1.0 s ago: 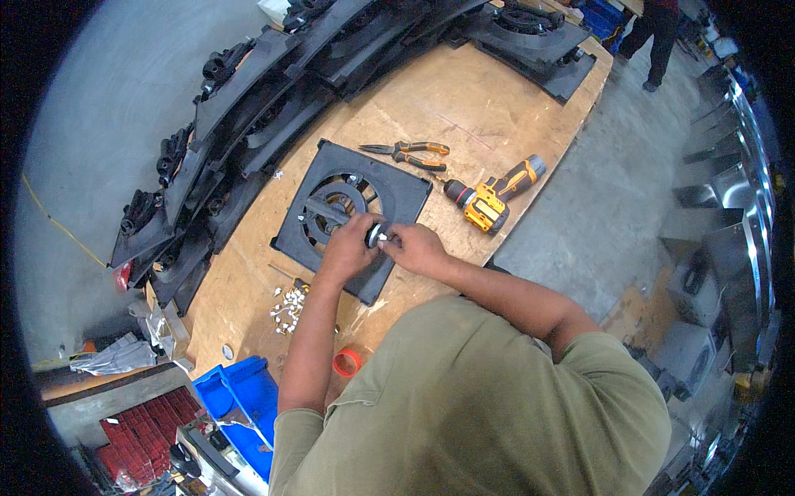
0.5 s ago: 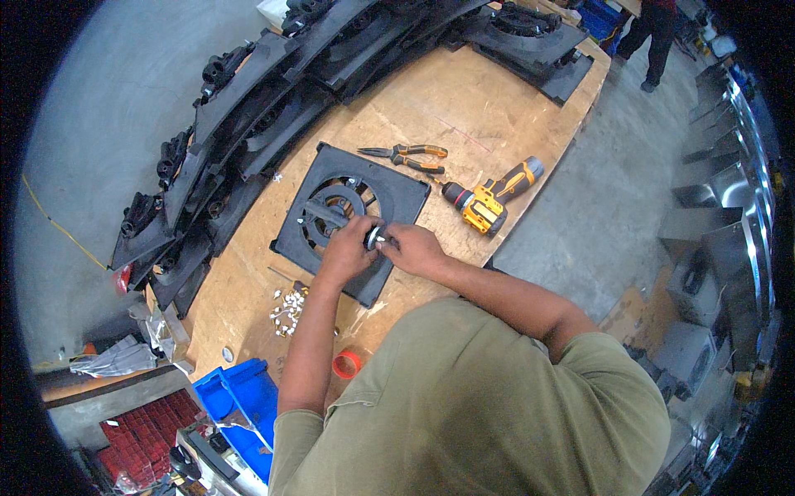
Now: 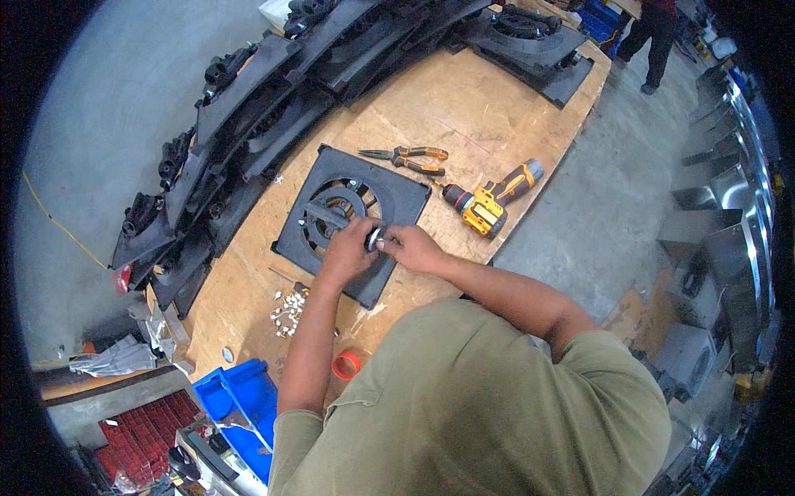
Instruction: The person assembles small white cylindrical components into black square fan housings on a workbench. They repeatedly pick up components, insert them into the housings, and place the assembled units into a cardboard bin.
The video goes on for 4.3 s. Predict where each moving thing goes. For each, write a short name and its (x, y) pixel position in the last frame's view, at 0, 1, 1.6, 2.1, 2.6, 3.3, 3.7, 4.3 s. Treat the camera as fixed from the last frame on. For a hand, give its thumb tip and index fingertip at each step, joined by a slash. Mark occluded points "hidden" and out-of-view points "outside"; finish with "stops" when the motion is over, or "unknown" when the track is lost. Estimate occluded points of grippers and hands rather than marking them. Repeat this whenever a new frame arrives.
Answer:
black square fan housing: (350, 224) (342, 217) (618, 244) (555, 275) (425, 237) hidden hidden hidden
left hand: (377, 249)/(378, 225) (371, 340)/(355, 330) (449, 227)/(445, 208) (482, 120)/(463, 99) (489, 124)/(471, 99) (496, 135)/(468, 107) (506, 144)/(489, 117) (440, 158)/(434, 152)
right hand: (377, 245)/(387, 246) (352, 205)/(341, 174) (626, 264)/(642, 237) (548, 286)/(547, 278) (423, 216)/(419, 215) (423, 212)/(422, 207) (527, 219)/(524, 215) (532, 19)/(535, 13)

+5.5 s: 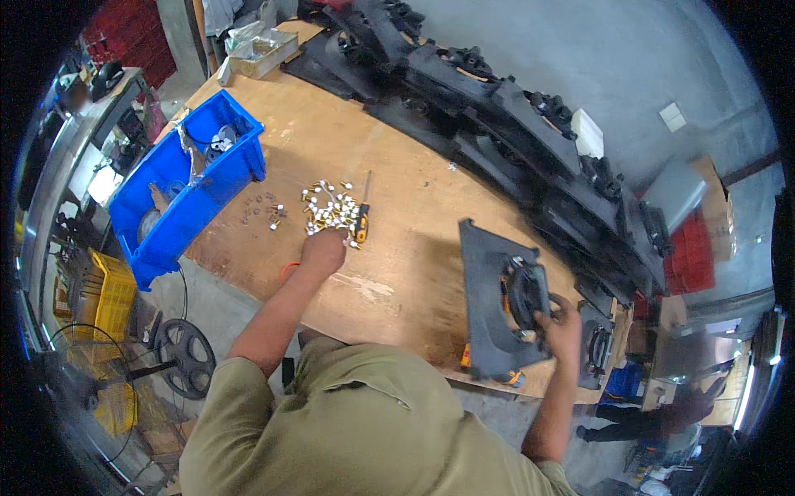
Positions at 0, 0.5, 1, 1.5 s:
black square fan housing: (509, 301) (441, 231) (430, 225) (430, 225)
small white and brass component: hidden (361, 256) (382, 277) (392, 295)
left hand: (340, 247)/(341, 236) (356, 262)/(360, 251) (354, 248)/(363, 225) (248, 153)/(243, 145)
right hand: (538, 317)/(550, 298) (460, 249)/(475, 236) (387, 267)/(385, 270) (397, 294)/(397, 291)

